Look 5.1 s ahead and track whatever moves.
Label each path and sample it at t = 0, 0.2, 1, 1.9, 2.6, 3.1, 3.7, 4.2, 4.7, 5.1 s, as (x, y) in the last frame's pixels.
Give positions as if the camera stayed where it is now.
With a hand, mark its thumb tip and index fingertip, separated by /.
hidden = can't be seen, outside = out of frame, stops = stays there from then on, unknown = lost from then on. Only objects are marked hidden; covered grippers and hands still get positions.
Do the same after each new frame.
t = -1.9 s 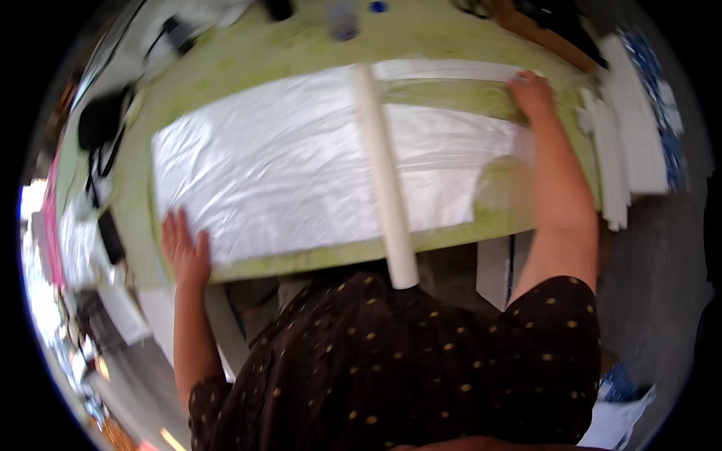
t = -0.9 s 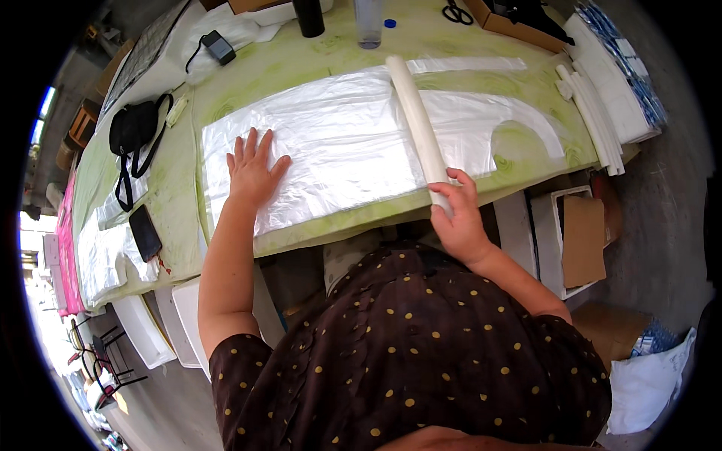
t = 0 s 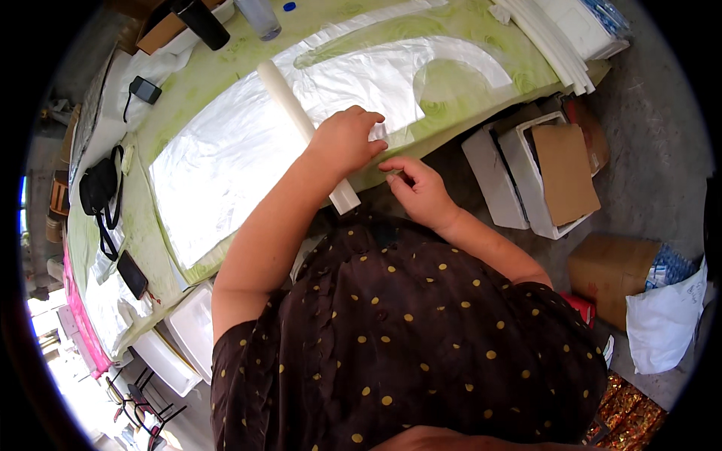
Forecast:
white foam tube: (302, 130) (302, 130) (302, 130) (302, 130) (296, 137) (275, 154) (258, 162) (242, 175) (235, 182) (220, 192)
thin white plastic apron: (282, 141) (286, 142) (276, 134) (264, 155) (265, 140) (259, 130) (249, 133) (237, 155) (232, 162) (218, 168)
left hand: (376, 143)/(377, 125) (376, 144)/(374, 132) (357, 114)/(353, 98) (199, 151)/(192, 145) (281, 144)/(277, 117) (284, 152)/(279, 145) (281, 169)/(276, 158) (266, 188)/(257, 169) (216, 162)/(233, 155) (235, 206)/(229, 190)
right hand: (390, 180)/(384, 167) (415, 167)/(412, 153) (371, 134)/(355, 99) (373, 177)/(362, 170) (329, 202)/(316, 187) (319, 182)/(309, 169) (275, 111)/(274, 77) (266, 222)/(250, 213) (278, 243)/(266, 238) (279, 265)/(266, 266)

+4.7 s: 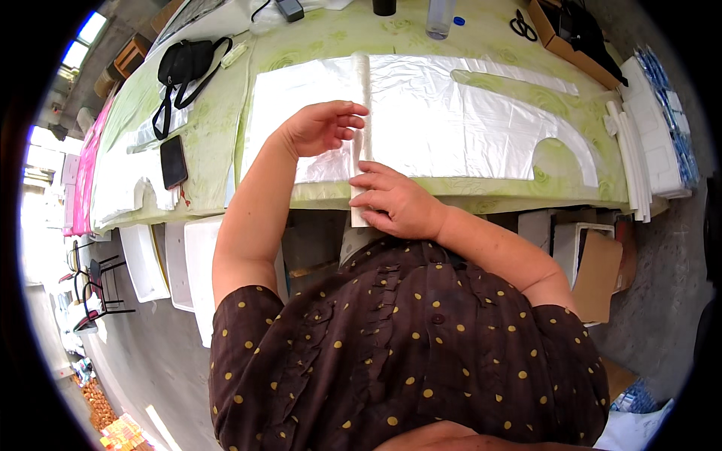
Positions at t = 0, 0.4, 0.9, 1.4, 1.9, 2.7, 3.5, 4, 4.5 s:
white foam tube: (361, 138) (342, 136) (260, 132) (252, 127) (360, 127) (407, 147) (433, 169) (489, 230) (506, 259)
thin white plastic apron: (359, 118) (341, 115) (262, 114) (250, 108) (353, 111) (396, 129) (414, 145) (411, 137) (406, 133)
left hand: (350, 108)/(367, 114) (340, 158)/(343, 141) (286, 142)/(258, 116) (260, 125)/(252, 119) (352, 109)/(359, 107) (358, 91)/(339, 71) (366, 82)/(361, 88) (369, 88)/(367, 92) (383, 62)/(363, 41)
right hand: (367, 215)/(358, 204) (358, 236)/(349, 230) (388, 227)/(380, 222) (392, 222)/(384, 208) (381, 219)/(395, 152) (438, 222)/(438, 171) (470, 244)/(473, 185) (525, 303)/(528, 268) (532, 322)/(535, 296)

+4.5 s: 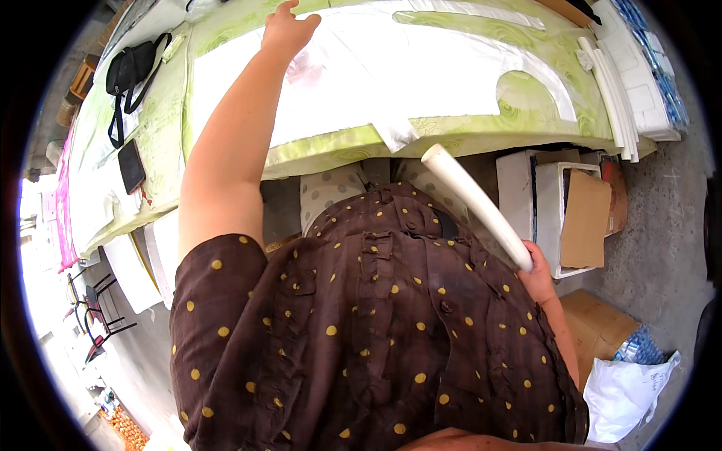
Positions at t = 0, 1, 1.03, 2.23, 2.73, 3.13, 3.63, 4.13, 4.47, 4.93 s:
white foam tube: (483, 204) (409, 25) (408, 23) (474, 59) (482, 67) stops
thin white plastic apron: (355, 85) (362, 102) (360, 98) (369, 114) (373, 143) (365, 100) (365, 104) (372, 102) (375, 139) (376, 143)
left hand: (319, 18)/(296, 2) (367, 149)/(394, 119) (366, 148)/(393, 116) (349, 147)/(377, 117) (361, 142)/(366, 116) (352, 120)/(323, 79) (357, 132)/(345, 90) (382, 138)/(374, 83) (363, 154)/(381, 117) (349, 141)/(371, 121)
right hand: (520, 270)/(521, 242) (459, 52)/(465, 33) (460, 52)/(466, 33) (522, 108)/(529, 85) (385, 136)/(382, 122) (376, 100)/(385, 89) (380, 110)/(390, 97) (379, 108)/(392, 95) (393, 157)/(397, 142) (401, 140)/(389, 122)

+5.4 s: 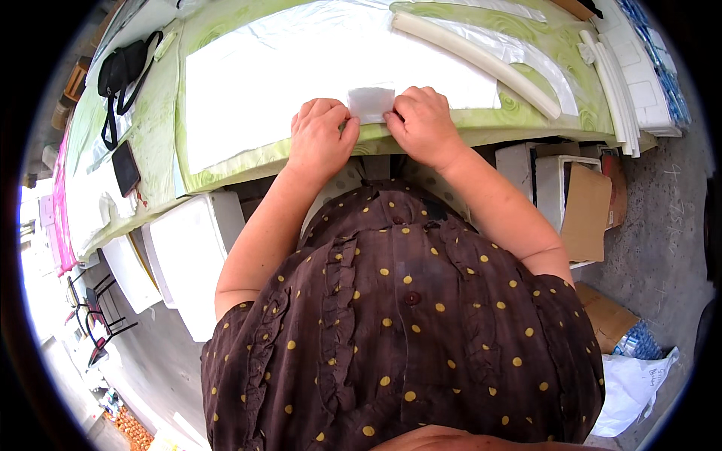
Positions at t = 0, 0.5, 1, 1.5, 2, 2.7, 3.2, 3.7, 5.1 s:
thin white plastic apron: (370, 106) (370, 101) (368, 103) (373, 102) (353, 151) (363, 136) (170, 142) (165, 149) (169, 123)
left hand: (353, 121)/(345, 118) (364, 118)/(356, 86) (377, 126)/(367, 88) (374, 147)/(362, 113) (351, 143)/(362, 135) (347, 158)/(331, 140) (166, 145)/(169, 139) (173, 154)/(156, 144) (177, 120)/(163, 111)
right hand: (389, 117)/(398, 115) (387, 110)/(394, 95) (386, 109)/(380, 81) (385, 108)/(379, 80) (383, 165)/(388, 126) (387, 145)/(392, 147) (381, 159)/(377, 154) (421, 133)/(420, 125) (521, 98)/(527, 77)

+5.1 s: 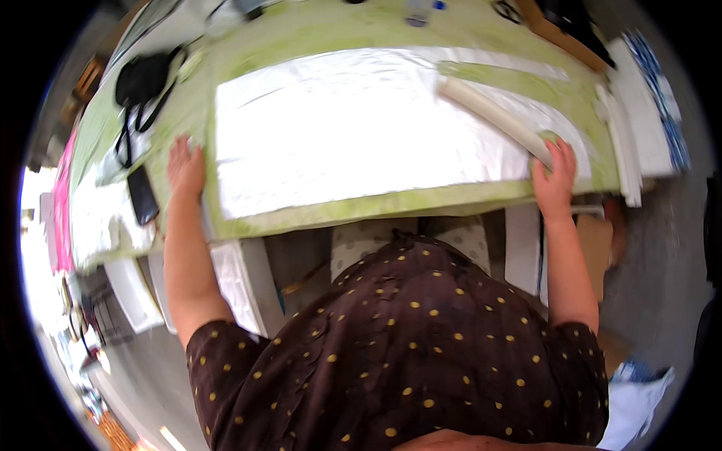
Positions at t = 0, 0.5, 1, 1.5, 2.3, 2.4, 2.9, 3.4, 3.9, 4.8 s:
white foam tube: (502, 121) (491, 122) (458, 141) (443, 139) stops
thin white plastic apron: (378, 118) (378, 118) (378, 118) (394, 129) (400, 128) (396, 131) (391, 131) (396, 127) (405, 113) (373, 127)
left hand: (199, 145)/(185, 132) (208, 111)/(190, 91) (453, 150)/(452, 118) (494, 168)/(489, 151) (493, 153)/(485, 147) (492, 158)/(484, 152) (491, 157)/(481, 152) (491, 142)/(480, 140) (516, 123)/(501, 106) (306, 104)/(293, 94)
right hand: (541, 162)/(549, 143) (512, 176)/(516, 145) (461, 197)/(467, 164) (492, 216)/(491, 206) (522, 157)/(526, 144) (513, 168)/(517, 154) (505, 183)/(508, 167) (505, 179)/(508, 164) (517, 124)/(525, 95) (536, 118)/(544, 106)

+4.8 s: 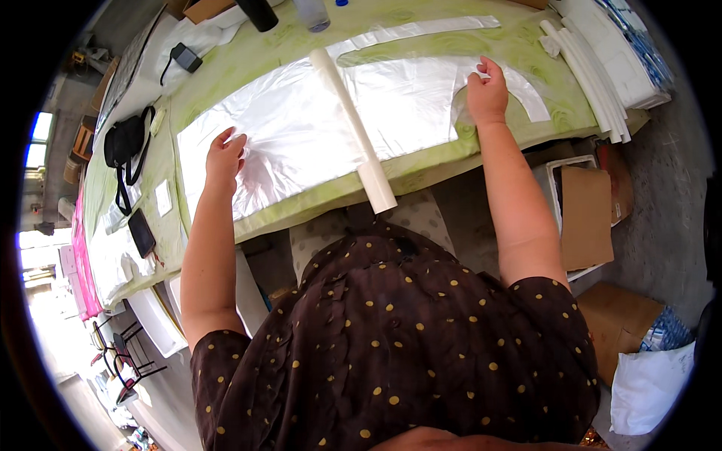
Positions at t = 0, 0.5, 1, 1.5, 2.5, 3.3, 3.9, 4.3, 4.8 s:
white foam tube: (353, 127) (351, 127) (339, 130) (306, 146) (292, 149) (258, 171) (199, 192) (187, 204) (274, 189)
thin white plastic apron: (310, 135) (306, 129) (322, 113) (299, 120) (288, 124) (260, 146) (200, 167) (186, 181) (267, 155)
left hand: (243, 134)/(235, 128) (342, 142)/(331, 109) (330, 130)/(328, 96) (321, 150)/(310, 122) (311, 161)/(301, 138) (257, 177)/(252, 169) (224, 194)/(197, 178) (197, 207)/(178, 199) (269, 170)/(290, 164)
right hand: (471, 75)/(479, 60) (396, 137)/(388, 121) (363, 172)/(352, 160) (359, 131)/(353, 108) (299, 197)/(276, 171) (370, 209)/(360, 199) (371, 218)/(363, 213) (379, 216)/(369, 211) (309, 245)/(296, 186)

